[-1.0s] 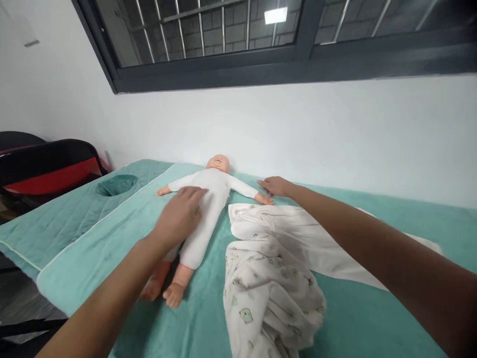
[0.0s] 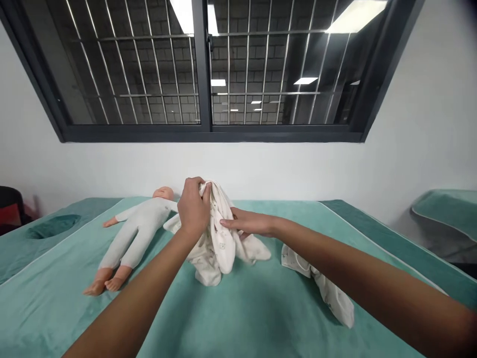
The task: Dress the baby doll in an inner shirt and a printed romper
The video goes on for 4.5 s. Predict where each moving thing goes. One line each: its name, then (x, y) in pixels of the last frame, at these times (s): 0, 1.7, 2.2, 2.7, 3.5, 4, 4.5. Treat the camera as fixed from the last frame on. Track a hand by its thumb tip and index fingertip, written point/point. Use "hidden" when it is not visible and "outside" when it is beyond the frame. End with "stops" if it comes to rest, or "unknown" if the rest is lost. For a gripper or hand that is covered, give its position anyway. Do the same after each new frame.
bunch of white baby clothes: (216, 234) outside hidden hidden hidden hidden hidden
white printed wrap shirt: (317, 276) (317, 276) (317, 276) (311, 258) (285, 230) (226, 250) (229, 270)
left hand: (209, 185)/(206, 184) outside unknown
right hand: (222, 224)/(218, 215) (200, 273)/(196, 272) (264, 284)/(255, 277) (320, 264)/(320, 250) (291, 233)/(285, 224) (237, 263)/(231, 256) (233, 246)/(234, 236)

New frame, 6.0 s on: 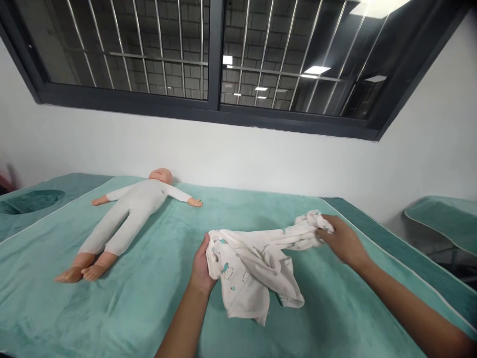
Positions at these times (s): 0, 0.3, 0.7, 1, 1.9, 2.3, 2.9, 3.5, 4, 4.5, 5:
white printed wrap shirt: (247, 273) (248, 273) (235, 266) (248, 285) (236, 285) (230, 290) (244, 278) (251, 273) (239, 244) (233, 246) (234, 238)
white printed baby pants: (294, 235) (336, 247) (363, 261) stops
left hand: (212, 233)/(224, 233) (213, 234)/(221, 235) (210, 230)/(222, 226) (274, 287)/(282, 293) (205, 251)/(204, 242) (205, 263)/(205, 266) (202, 276)/(213, 271) (162, 256)/(174, 241) (185, 215)/(186, 214) (221, 233)/(226, 231) (225, 219)/(224, 209)
right hand: (319, 227)/(317, 217) (361, 244)/(359, 240) (270, 253)/(259, 269) (255, 236)/(244, 219) (296, 250)/(291, 244) (246, 267)/(249, 270) (285, 260)/(276, 255) (327, 246)/(308, 235) (294, 224)/(280, 215) (244, 238)/(234, 230) (245, 222)/(248, 212)

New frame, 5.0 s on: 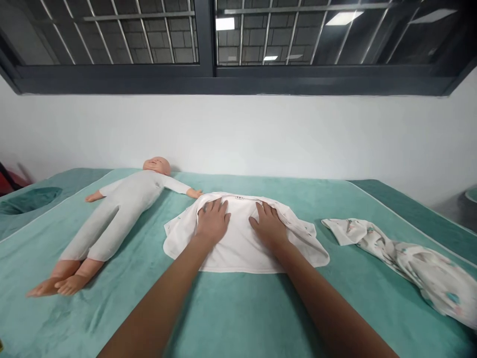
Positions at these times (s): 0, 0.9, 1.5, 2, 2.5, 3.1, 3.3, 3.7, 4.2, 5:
white printed wrap shirt: (241, 237) (246, 235) (247, 235) (246, 236) (248, 236) (247, 236) (246, 236) (249, 236) (252, 235) (247, 236)
right hand: (254, 217)/(258, 204) (312, 216)/(316, 222) (316, 198)/(316, 191) (300, 196)/(305, 202) (309, 196)/(311, 191) (276, 208)/(271, 205) (298, 201)/(298, 198) (308, 191)/(311, 194) (321, 189)/(322, 189) (304, 193)/(302, 189)

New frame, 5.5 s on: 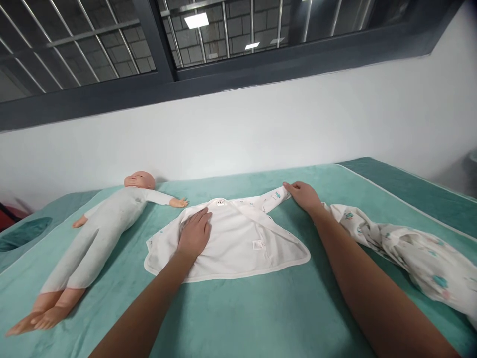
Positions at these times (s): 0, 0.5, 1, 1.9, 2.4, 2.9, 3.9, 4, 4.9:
white printed wrap shirt: (230, 239) (229, 239) (229, 240) (229, 239) (229, 239) (229, 238) (223, 238) (223, 238) (209, 237)
right hand: (284, 184)/(292, 189) (290, 177)/(295, 180) (283, 187)/(284, 180) (250, 209)/(248, 203) (275, 194)/(271, 191) (278, 188)/(272, 187) (224, 214)/(226, 201) (224, 213)/(227, 199) (223, 213)/(224, 204)

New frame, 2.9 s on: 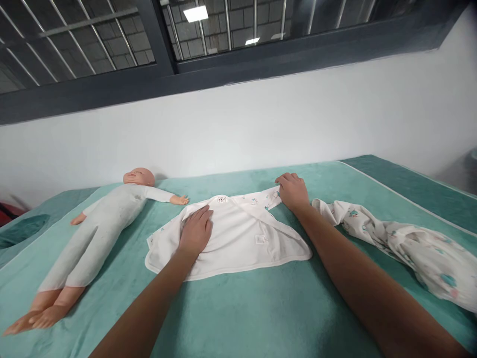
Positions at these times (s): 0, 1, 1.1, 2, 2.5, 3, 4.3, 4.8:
white printed wrap shirt: (231, 236) (225, 236) (225, 236) (212, 235) (212, 237) (214, 241) stops
left hand: (208, 220)/(213, 212) (206, 218)/(209, 206) (206, 217)/(208, 206) (153, 229)/(156, 220) (141, 221)/(144, 214) (165, 238)/(166, 229) (154, 249)/(160, 246) (95, 217)/(91, 216)
right hand: (281, 186)/(275, 184) (226, 211)/(228, 199) (227, 210)/(229, 196) (225, 210)/(226, 202) (221, 214)/(218, 203) (201, 242)/(205, 221) (260, 285)/(251, 264) (128, 199)/(150, 182)

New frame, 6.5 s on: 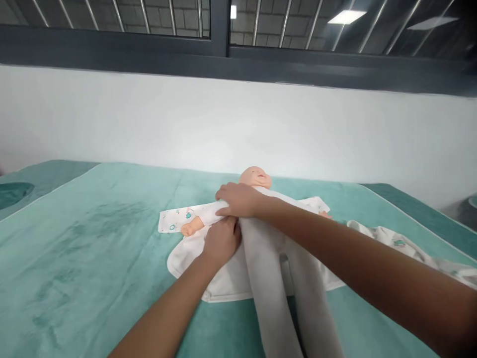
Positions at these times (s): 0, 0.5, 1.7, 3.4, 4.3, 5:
baby doll with white body: (270, 223) (266, 225) (269, 221) (263, 222) (237, 215) (236, 221)
white printed wrap shirt: (231, 268) (230, 260) (231, 254) (255, 244) (292, 256) (280, 251)
left hand: (236, 223)/(238, 225) (204, 215)/(204, 214) (216, 208)/(211, 210) (263, 189)/(265, 190) (279, 197)/(284, 193) (271, 199)/(276, 199)
right hand: (219, 211)/(222, 205) (216, 202)/(219, 203) (285, 193)/(283, 201) (270, 208)/(261, 206) (275, 218)/(266, 209) (300, 204)/(302, 208)

